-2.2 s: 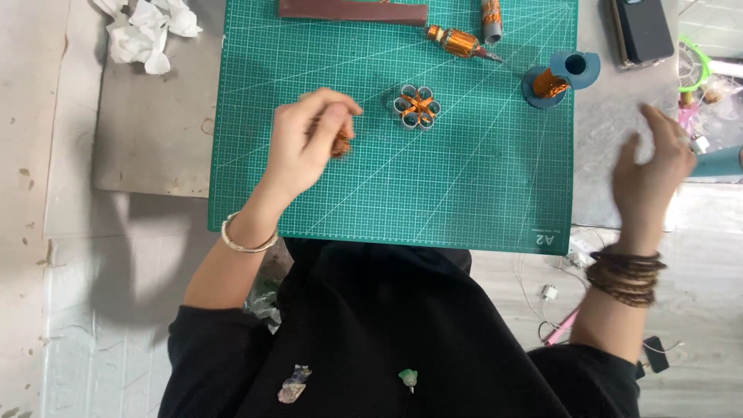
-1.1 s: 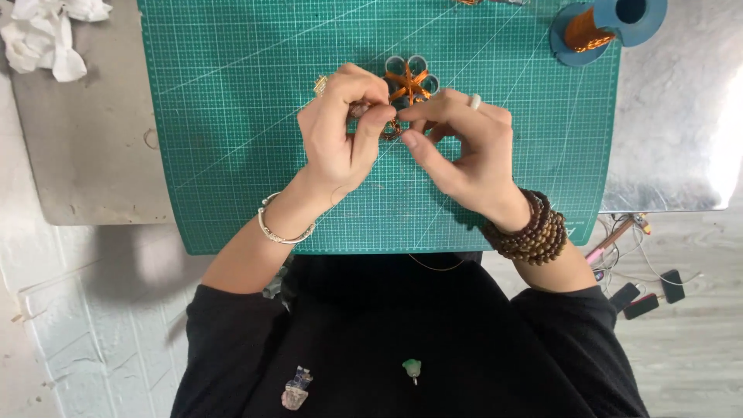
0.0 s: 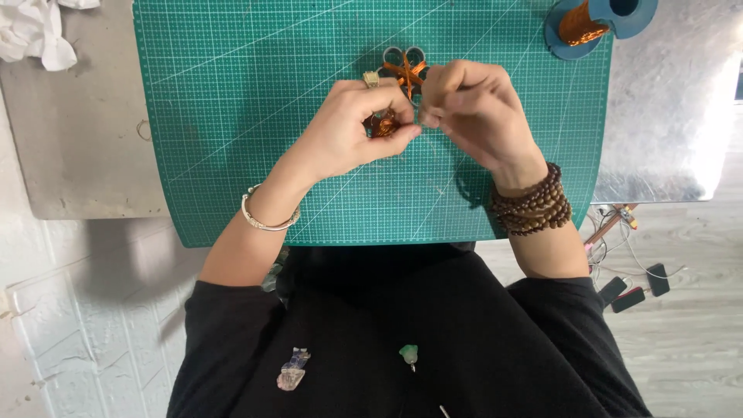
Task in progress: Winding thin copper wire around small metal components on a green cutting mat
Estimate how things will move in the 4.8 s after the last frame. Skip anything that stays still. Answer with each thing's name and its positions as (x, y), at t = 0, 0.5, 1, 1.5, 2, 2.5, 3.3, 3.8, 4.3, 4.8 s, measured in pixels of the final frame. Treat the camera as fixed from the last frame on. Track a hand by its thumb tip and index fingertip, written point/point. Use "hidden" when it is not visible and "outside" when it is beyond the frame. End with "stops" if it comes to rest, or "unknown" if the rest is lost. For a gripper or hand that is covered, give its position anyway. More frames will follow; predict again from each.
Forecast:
small coil of thin copper wire: (384, 123) (373, 116) (372, 119) (371, 118) (350, 108) (361, 115) (360, 119) (370, 118) (379, 125) (380, 131)
left hand: (419, 130)/(405, 133) (404, 121)/(401, 125) (400, 126)/(397, 130) (406, 131)/(394, 135) (390, 114)/(380, 119) (402, 120)/(391, 125) (401, 130)/(391, 130) (411, 130)/(401, 130) (414, 138)/(406, 134) (418, 143)/(405, 138)
right hand: (442, 103)/(450, 115) (426, 124)/(424, 136) (439, 145)/(419, 126) (599, 28)/(597, 32) outside (630, 80)/(617, 61) outside outside/(730, 78) (424, 142)/(422, 132) (462, 119)/(470, 137)

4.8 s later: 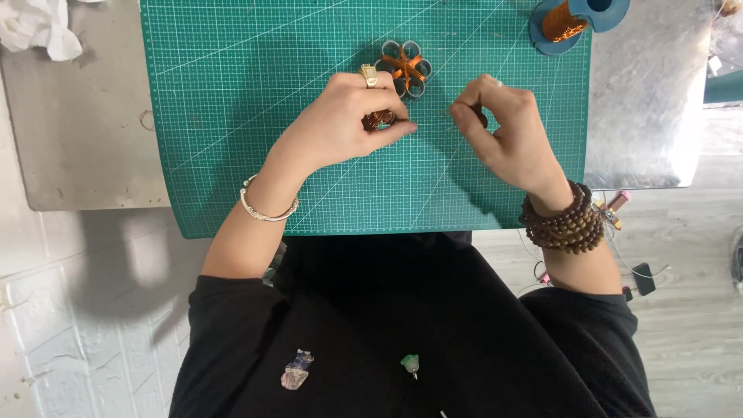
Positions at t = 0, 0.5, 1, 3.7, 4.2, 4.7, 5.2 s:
small coil of thin copper wire: (378, 118) (392, 118) (394, 124) (284, 119) (277, 121) (229, 115) (212, 110)
left hand: (415, 130)/(403, 125) (407, 137)/(415, 117) (408, 145)/(414, 123) (294, 97)/(306, 94) (285, 101)/(297, 100) (227, 96)/(240, 98) (207, 88)/(220, 93)
right hand: (456, 105)/(463, 122) (453, 100)/(450, 100) (474, 70)/(460, 78) unknown

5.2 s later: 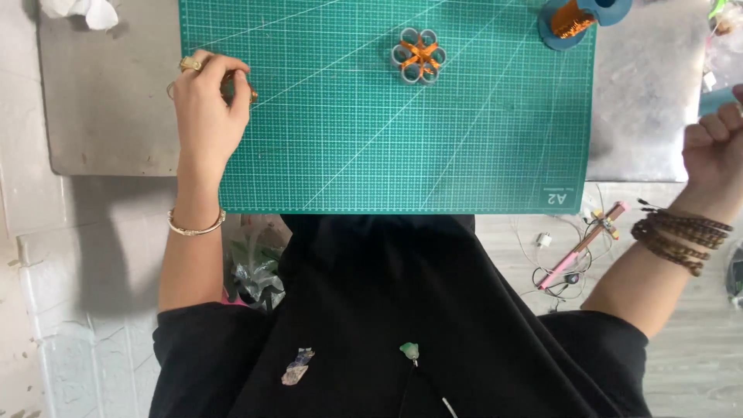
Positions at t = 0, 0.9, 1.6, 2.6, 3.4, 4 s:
small coil of thin copper wire: (239, 91) (249, 97) (258, 106) (258, 104) hidden hidden
left hand: (236, 70)/(247, 75) (241, 77)/(247, 84) (252, 86)/(257, 90) (265, 94)/(257, 78) (333, 99)/(323, 114) (339, 61)/(333, 62)
right hand: (740, 101)/(740, 93) (703, 95)/(732, 88) (635, 106)/(644, 110) (322, 110)/(324, 113) (348, 97)/(351, 101) (359, 70)/(364, 73)

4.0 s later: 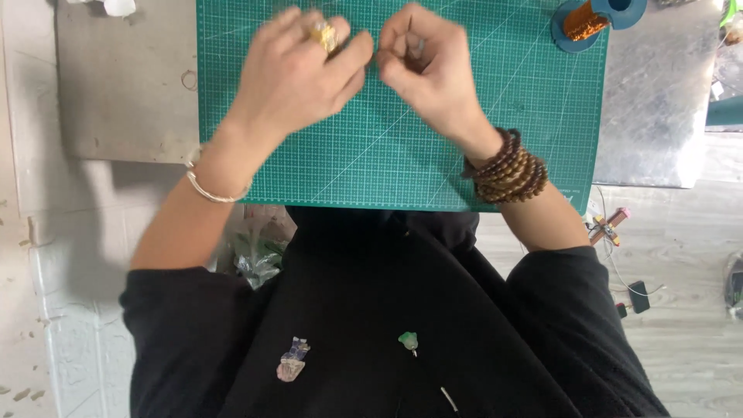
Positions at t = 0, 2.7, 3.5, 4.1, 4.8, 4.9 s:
small coil of thin copper wire: hidden hidden (245, 52) outside stops
left hand: (360, 46)/(355, 47) outside outside (440, 105)/(434, 107) (422, 115)/(432, 102) (448, 125)/(463, 112)
right hand: (380, 57)/(386, 59) outside (494, 78)/(504, 85) (447, 97)/(454, 98) (474, 114)/(475, 110) (470, 119)/(471, 118)

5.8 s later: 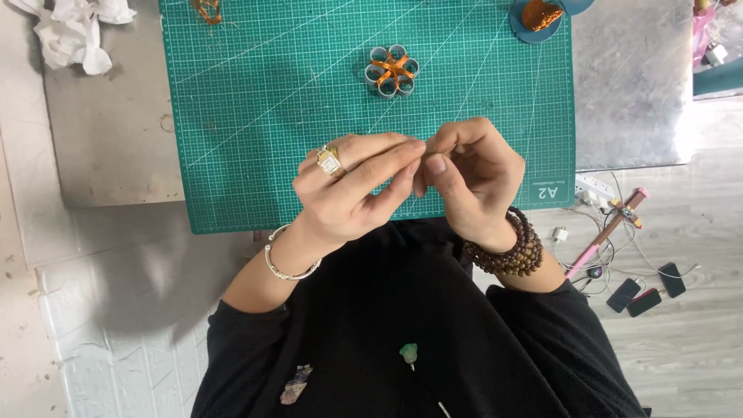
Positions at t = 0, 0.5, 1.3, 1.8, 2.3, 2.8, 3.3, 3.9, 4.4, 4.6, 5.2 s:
left hand: (414, 154)/(419, 151) (403, 156)/(412, 145) (397, 148)/(406, 134) (400, 155)/(406, 155) (402, 155)/(400, 160) (386, 158)/(392, 162) (394, 161)/(392, 166) (383, 176)/(380, 177) (408, 171)/(403, 179) (420, 184)/(410, 188) (427, 197)/(410, 208)
right hand: (429, 152)/(427, 153) (405, 157)/(412, 161) (407, 155)/(409, 156) (399, 171)/(399, 169) (424, 166)/(420, 148) (418, 156)/(418, 167) (409, 148)/(409, 150) (461, 157)/(464, 160) (484, 167)/(480, 141) (430, 188)/(414, 176) (435, 213)/(406, 207)

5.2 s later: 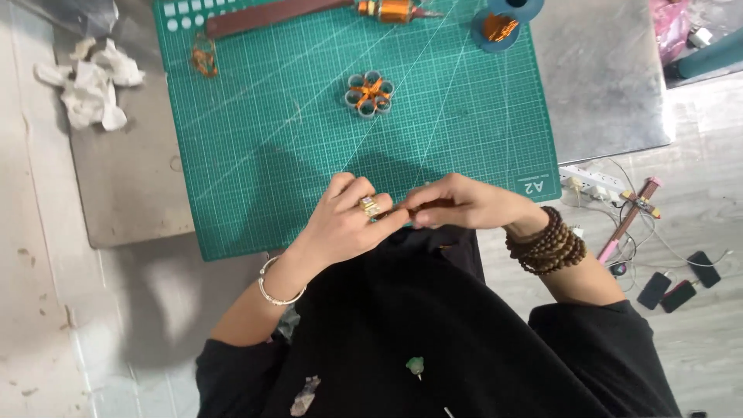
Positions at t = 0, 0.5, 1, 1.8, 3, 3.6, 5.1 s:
left hand: (408, 204)/(395, 216) (352, 202)/(347, 204) (342, 202)/(346, 203) (362, 195)/(369, 185) (415, 184)/(409, 162) (344, 168)/(348, 174) (383, 205)/(389, 209)
right hand: (420, 219)/(392, 216) (462, 176)/(460, 177) (508, 163)/(508, 168) (419, 217)/(402, 201) (439, 121)/(422, 128) (414, 173)/(418, 180) (401, 200)/(396, 207)

